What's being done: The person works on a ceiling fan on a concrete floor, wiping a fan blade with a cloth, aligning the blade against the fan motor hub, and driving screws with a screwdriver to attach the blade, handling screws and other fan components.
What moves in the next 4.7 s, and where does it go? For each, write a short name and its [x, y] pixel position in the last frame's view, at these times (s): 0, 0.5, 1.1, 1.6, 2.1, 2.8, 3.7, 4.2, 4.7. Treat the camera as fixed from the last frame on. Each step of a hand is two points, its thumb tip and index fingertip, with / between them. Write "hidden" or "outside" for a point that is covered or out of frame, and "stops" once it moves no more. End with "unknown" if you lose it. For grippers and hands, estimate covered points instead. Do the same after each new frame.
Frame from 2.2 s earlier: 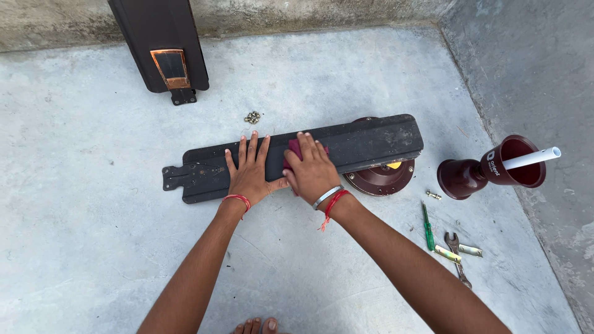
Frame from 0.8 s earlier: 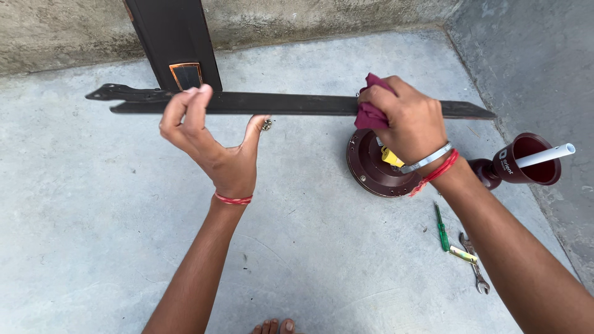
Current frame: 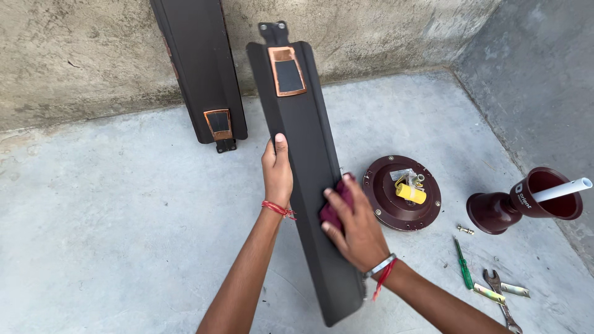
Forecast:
dark fan blade with copper trim: [308, 176] [335, 215] [313, 224] [256, 235] [258, 244] [256, 245] [258, 243] [262, 237] [263, 238]
maroon cloth: [336, 206] [364, 146] [421, 115] [449, 247] [421, 280] [395, 259] [410, 256] [416, 255] [417, 253]
left hand: [280, 135]/[293, 145] [317, 151]/[324, 172] [323, 198]/[324, 194] [296, 199]/[275, 214] [296, 222]/[278, 227] [292, 220]/[278, 223] [296, 221]/[279, 227] [297, 219]/[283, 207] [346, 254]/[347, 196]
right hand: [326, 226]/[329, 193] [343, 160]/[353, 122] [414, 119]/[423, 104] [440, 222]/[437, 231] [409, 256]/[404, 251] [401, 228]/[389, 242] [410, 221]/[405, 236] [413, 220]/[410, 235] [414, 221]/[411, 236]

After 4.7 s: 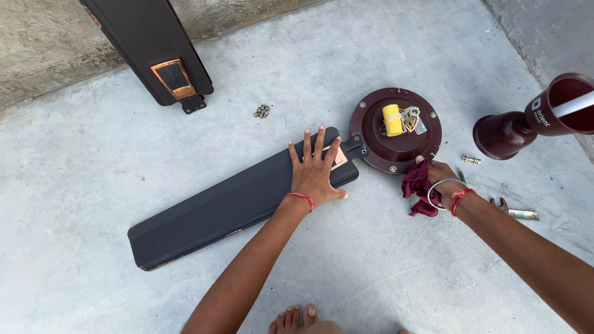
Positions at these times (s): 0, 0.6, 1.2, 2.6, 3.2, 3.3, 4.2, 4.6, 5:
dark fan blade with copper trim: [255, 195] [253, 196] [250, 195] [249, 198] [249, 197] [247, 198] [240, 202] [242, 201] [257, 200]
maroon cloth: [419, 186] [417, 188] [417, 188] [418, 184] [417, 186] [428, 187] [509, 190] [537, 194] [537, 194]
left hand: [344, 198]/[338, 138] [337, 193]/[347, 144] [336, 190]/[346, 145] [332, 195]/[345, 149] [332, 194]/[342, 147] [332, 195]/[343, 148] [327, 197]/[338, 149] [332, 195]/[343, 148] [344, 195]/[352, 149]
right hand: [414, 154]/[412, 169] [412, 155]/[410, 171] [413, 156]/[412, 175] [413, 150]/[412, 169] [415, 152]/[415, 169] [429, 150]/[426, 169] [518, 183]/[527, 164] [423, 155]/[419, 142] [295, 99]/[289, 90]

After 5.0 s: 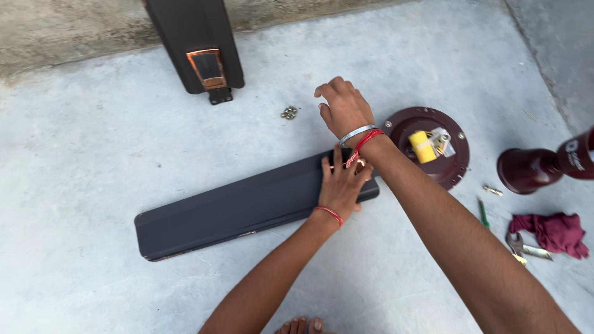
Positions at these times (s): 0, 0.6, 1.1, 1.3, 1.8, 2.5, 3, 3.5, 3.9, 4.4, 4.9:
small metal screw: hidden [297, 115] [310, 108] [323, 109] [380, 124] [397, 134] [395, 138] [389, 159] [386, 167] stops
right hand: [324, 106]/[318, 96] [303, 117]/[298, 115] [310, 109]/[309, 105] [327, 104]/[323, 106] [385, 125]/[379, 118] [401, 132]/[389, 126] [398, 137]/[396, 137] [395, 156]/[390, 155] [396, 166]/[388, 166] [390, 166]/[385, 166] [390, 169]/[390, 164]

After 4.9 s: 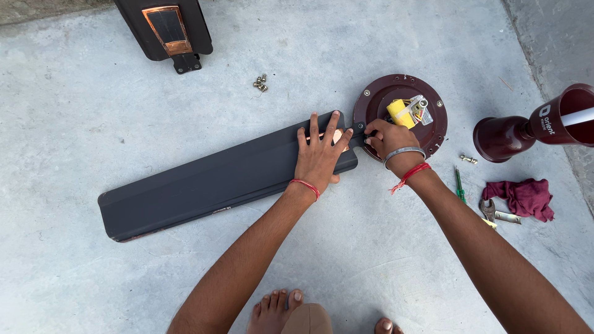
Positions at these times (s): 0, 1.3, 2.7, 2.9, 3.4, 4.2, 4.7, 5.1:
left hand: [337, 181]/[351, 132] [338, 180]/[352, 131] [338, 181]/[352, 132] [337, 181]/[352, 132] [338, 181]/[352, 132] [337, 180]/[352, 132] [337, 181]/[351, 133] [348, 167]/[338, 112]

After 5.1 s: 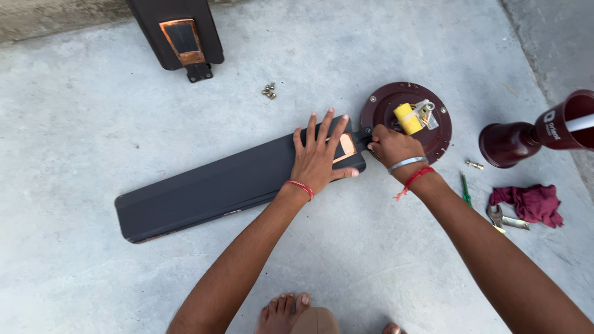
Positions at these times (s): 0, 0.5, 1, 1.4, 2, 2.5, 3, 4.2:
small metal screw: hidden hidden hidden [339, 115] [367, 120] [369, 131] stops
left hand: [354, 173]/[344, 118] [268, 98]/[276, 93] [271, 91]/[274, 95] [337, 116]/[339, 115] [358, 161]/[353, 129] [365, 172]/[357, 130] [363, 186]/[357, 129] [363, 183]/[357, 131]
right hand: [369, 144]/[378, 140] [362, 133]/[368, 127] [361, 125]/[365, 123] [343, 112]/[339, 110] [369, 116]/[369, 116] [369, 129]/[371, 128] [371, 134]/[368, 129] [367, 135]/[369, 125]

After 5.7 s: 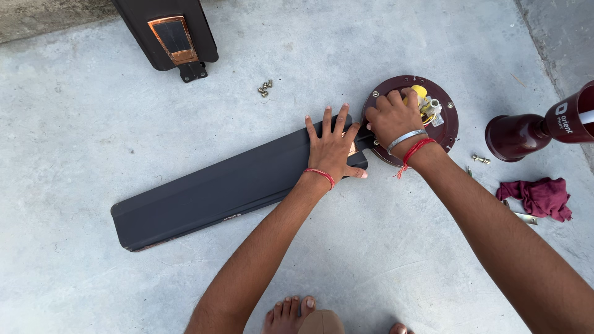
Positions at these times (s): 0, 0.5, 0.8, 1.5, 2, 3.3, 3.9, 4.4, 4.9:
dark fan blade with copper trim: [251, 179] [250, 179] [250, 179] [240, 185] [242, 181] [248, 180] stops
green screwdriver: [468, 172] [468, 172] [468, 172] [468, 172] [505, 177] [392, 138] [387, 132] hidden hidden
right hand: [370, 126]/[375, 119] [372, 130]/[377, 122] [372, 129]/[376, 120] [494, 202]/[492, 202] [485, 179]/[498, 179] [387, 127]/[403, 125] [380, 127]/[404, 119] [396, 130]/[392, 114] [400, 134]/[408, 127]

